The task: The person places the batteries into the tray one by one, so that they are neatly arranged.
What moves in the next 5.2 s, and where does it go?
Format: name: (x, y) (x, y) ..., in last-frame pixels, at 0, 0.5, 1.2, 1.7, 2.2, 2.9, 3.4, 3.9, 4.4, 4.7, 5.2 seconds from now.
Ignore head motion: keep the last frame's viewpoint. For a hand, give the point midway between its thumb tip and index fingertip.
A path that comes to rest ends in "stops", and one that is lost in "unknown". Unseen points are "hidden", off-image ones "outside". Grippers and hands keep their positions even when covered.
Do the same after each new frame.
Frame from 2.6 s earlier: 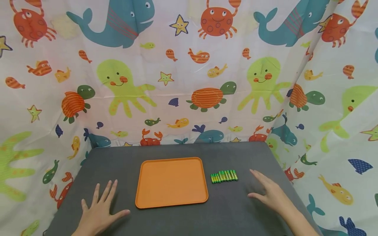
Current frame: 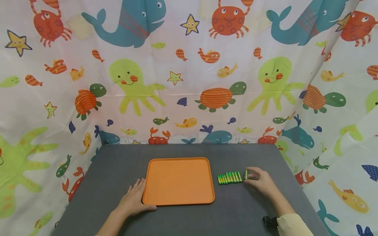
green and yellow battery: (246, 174) (239, 169) (224, 163) (211, 163) (198, 163) (178, 166) (167, 171) (162, 176) stops
right hand: (246, 173) (239, 169) (223, 164) (211, 163) (198, 163) (178, 166) (167, 170) (163, 176) (163, 177) (163, 174) (171, 166)

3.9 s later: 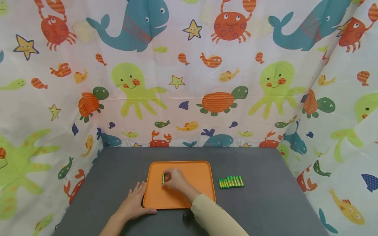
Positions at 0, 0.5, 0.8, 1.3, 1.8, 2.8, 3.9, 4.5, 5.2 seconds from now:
right hand: (164, 178) (164, 180) (164, 177) (172, 169) (179, 166) (203, 170) (232, 173) (245, 175) (243, 181)

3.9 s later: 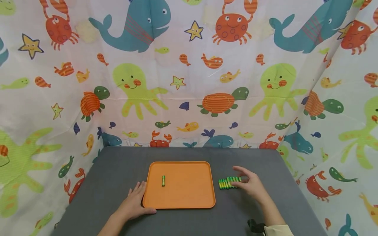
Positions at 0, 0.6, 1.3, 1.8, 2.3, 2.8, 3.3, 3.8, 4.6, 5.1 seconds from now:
green and yellow battery: (240, 180) (240, 180) (240, 180) (240, 180) (241, 184) (246, 183) (241, 174) (234, 168) (214, 164) (203, 164)
right hand: (233, 174) (245, 176) (243, 181) (241, 181) (241, 183) (245, 182) (241, 174) (233, 167) (215, 163) (203, 163)

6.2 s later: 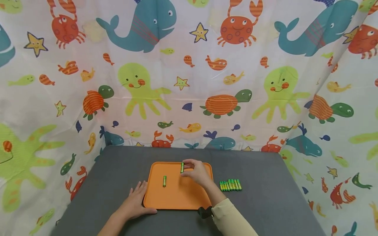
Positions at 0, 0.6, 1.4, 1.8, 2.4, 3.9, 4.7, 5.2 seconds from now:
green and yellow battery: (182, 167) (174, 174) (168, 182) (167, 181) (172, 182) stops
right hand: (183, 167) (175, 173) (169, 180) (168, 181) (171, 179) (174, 179) (204, 167) (225, 171)

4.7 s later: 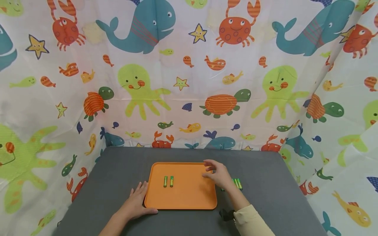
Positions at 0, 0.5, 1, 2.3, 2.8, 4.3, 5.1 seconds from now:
green and yellow battery: (239, 184) (239, 184) (239, 184) (242, 183) (237, 173) (191, 171) (177, 180)
right hand: (204, 167) (225, 170) (238, 181) (241, 183) (236, 172) (191, 171) (178, 180)

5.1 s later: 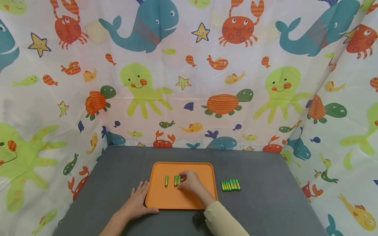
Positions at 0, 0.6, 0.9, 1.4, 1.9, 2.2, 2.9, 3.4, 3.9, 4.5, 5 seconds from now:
green and yellow battery: (238, 184) (238, 184) (238, 184) (238, 184) (238, 184) (238, 184) (238, 184) (238, 185) (241, 185) (238, 179) (228, 173)
right hand: (179, 180) (175, 179) (176, 179) (187, 172) (212, 168) (222, 171) (236, 182) (238, 185) (241, 185) (238, 177) (228, 172)

